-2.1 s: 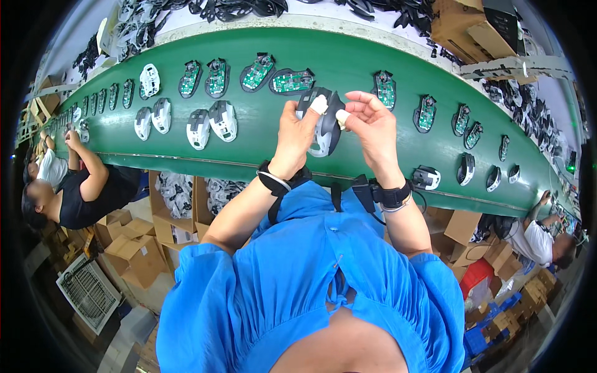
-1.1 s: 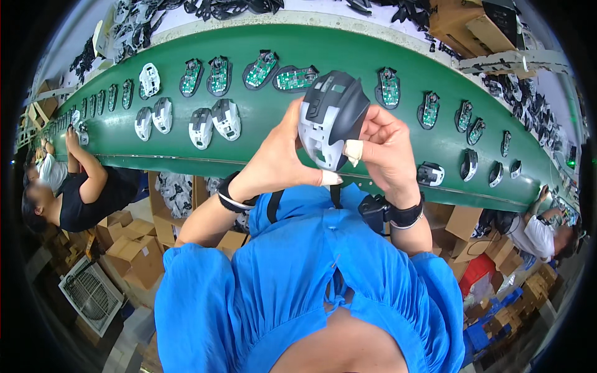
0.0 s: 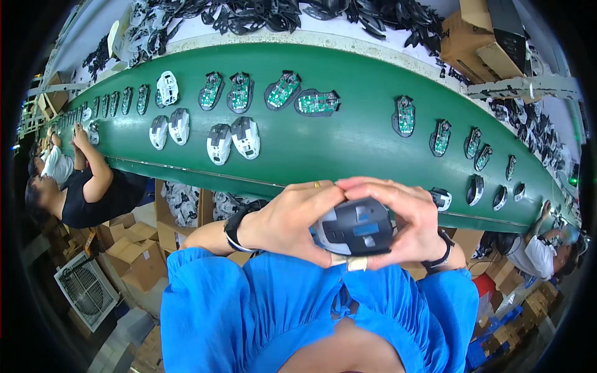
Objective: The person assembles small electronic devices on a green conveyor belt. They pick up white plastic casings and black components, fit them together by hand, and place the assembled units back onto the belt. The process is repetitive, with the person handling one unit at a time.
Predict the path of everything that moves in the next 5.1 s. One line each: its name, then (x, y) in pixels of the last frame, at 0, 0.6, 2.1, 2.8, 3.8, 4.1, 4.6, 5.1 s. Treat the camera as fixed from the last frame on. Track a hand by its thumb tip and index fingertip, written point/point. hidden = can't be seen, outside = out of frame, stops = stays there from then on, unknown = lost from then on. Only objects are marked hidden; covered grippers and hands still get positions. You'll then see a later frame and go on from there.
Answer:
white and grey mouse shell: (353, 227) (330, 104) (329, 135) (305, 115) (304, 140) (314, 137) (329, 186) (426, 177)
black curved side panel: hidden hidden (331, 75) (298, 114) (293, 160) (307, 148) hidden hidden
left hand: (339, 252)/(343, 207) (295, 115)/(307, 64) (323, 156)/(334, 101) (270, 90)/(302, 84) (303, 148)/(301, 120) (307, 168)/(302, 130) (315, 193)/(331, 162) (118, 291)/(133, 274)
right hand: (354, 263)/(351, 194) (315, 120)/(313, 73) (340, 83)/(342, 74) (312, 126)/(301, 110) (307, 135)/(302, 115) (320, 139)/(315, 115) (331, 196)/(343, 168) (443, 207)/(454, 192)

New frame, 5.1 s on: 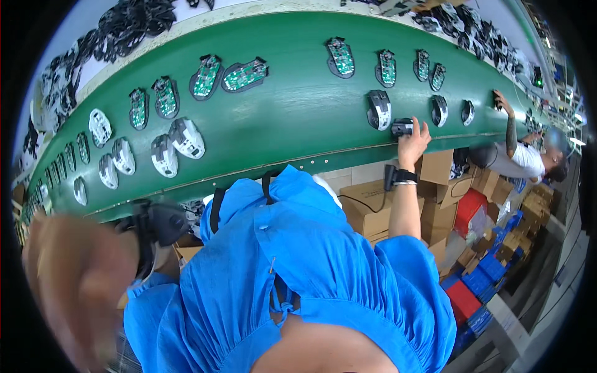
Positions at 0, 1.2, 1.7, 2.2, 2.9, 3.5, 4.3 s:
white and grey mouse shell: (187, 138) (187, 138) (187, 138) (188, 136) (194, 125) (184, 122) (196, 173)
mouse shell with black sides: (403, 128) hidden hidden (408, 108) stops
black curved side panel: hidden hidden (239, 8) (260, 125) (208, 111) (192, 115) hidden
left hand: (96, 338)/(91, 316) (98, 367)/(108, 365) (67, 320)/(86, 318) (197, 143)/(176, 140) (181, 120)/(182, 106) (163, 109)/(168, 103) (203, 214)/(190, 154)
right hand: (408, 135)/(414, 118) (290, 23)/(292, 7) (251, 4)/(254, 4) (263, 110)/(270, 104) (212, 116)/(214, 108) (201, 117)/(201, 108) (195, 197)/(179, 138)

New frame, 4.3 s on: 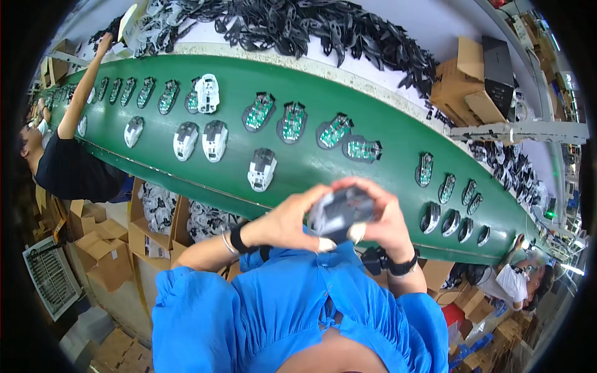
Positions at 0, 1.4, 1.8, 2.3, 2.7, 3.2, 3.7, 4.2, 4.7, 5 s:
white and grey mouse shell: (340, 213) (284, 137) (286, 141) (290, 148) (299, 160) (318, 208) (413, 192) (409, 199) stops
black curved side panel: hidden (337, 99) (302, 145) (302, 172) (306, 171) hidden hidden hidden hidden hidden
left hand: (328, 245)/(337, 195) (270, 122)/(295, 129) (278, 126)/(297, 122) (306, 167)/(302, 136) (310, 174)/(307, 149) (309, 230)/(306, 211) (277, 180)/(276, 153) (253, 173)/(238, 143) (251, 168)/(230, 145) (258, 175)/(253, 148)
right hand: (346, 232)/(344, 181) (339, 109)/(338, 98) (307, 151)/(314, 124) (314, 155)/(312, 121) (320, 155)/(313, 144) (322, 221)/(320, 198) (412, 185)/(431, 189) (369, 66)/(371, 60) (337, 178)/(325, 165) (332, 183)/(340, 176)

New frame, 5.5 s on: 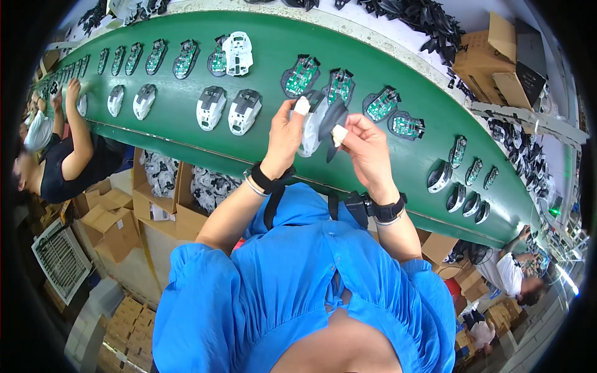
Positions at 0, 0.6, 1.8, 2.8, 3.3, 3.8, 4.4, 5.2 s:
white and grey mouse shell: (313, 121) (317, 110) (290, 129) (284, 130) (279, 133) (277, 137) (287, 137) (287, 125)
black curved side panel: (334, 125) (333, 108) hidden hidden hidden hidden hidden hidden
black curved side panel: hidden hidden hidden (342, 138) (342, 153) (335, 164) (352, 147) (294, 130)
left hand: (303, 104)/(306, 104) (324, 136)/(311, 99) (275, 101)/(301, 99) (287, 125)/(292, 119) (286, 132)/(287, 125) (285, 137)/(286, 131) (278, 122)/(293, 124) (272, 105)/(299, 115)
right hand: (335, 130)/(339, 127) (328, 126)/(329, 112) (294, 115)/(282, 69) (353, 126)/(356, 110) (359, 162)/(351, 146) (346, 173)/(343, 157) (354, 151)/(358, 145) (293, 140)/(313, 120)

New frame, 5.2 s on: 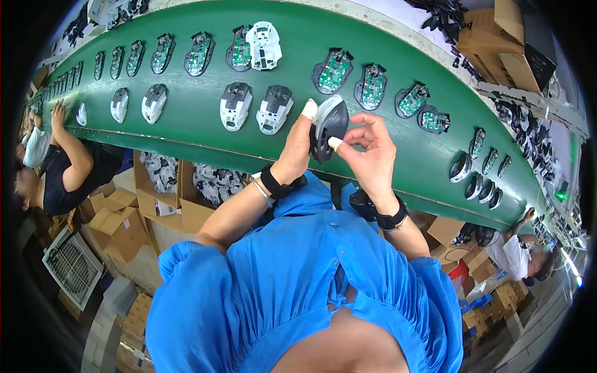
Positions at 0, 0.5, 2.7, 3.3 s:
white and grey mouse shell: (325, 123) (320, 124) (441, 164) (441, 164)
white and grey mouse shell: (274, 109) (274, 109) (257, 106) (294, 93)
left hand: (309, 103)/(333, 111) (330, 133)/(325, 114) (262, 122)/(242, 95) (284, 81)/(290, 78)
right hand: (334, 140)/(352, 119) (328, 146)/(345, 128) (428, 27)/(436, 31) (327, 104)/(326, 99)

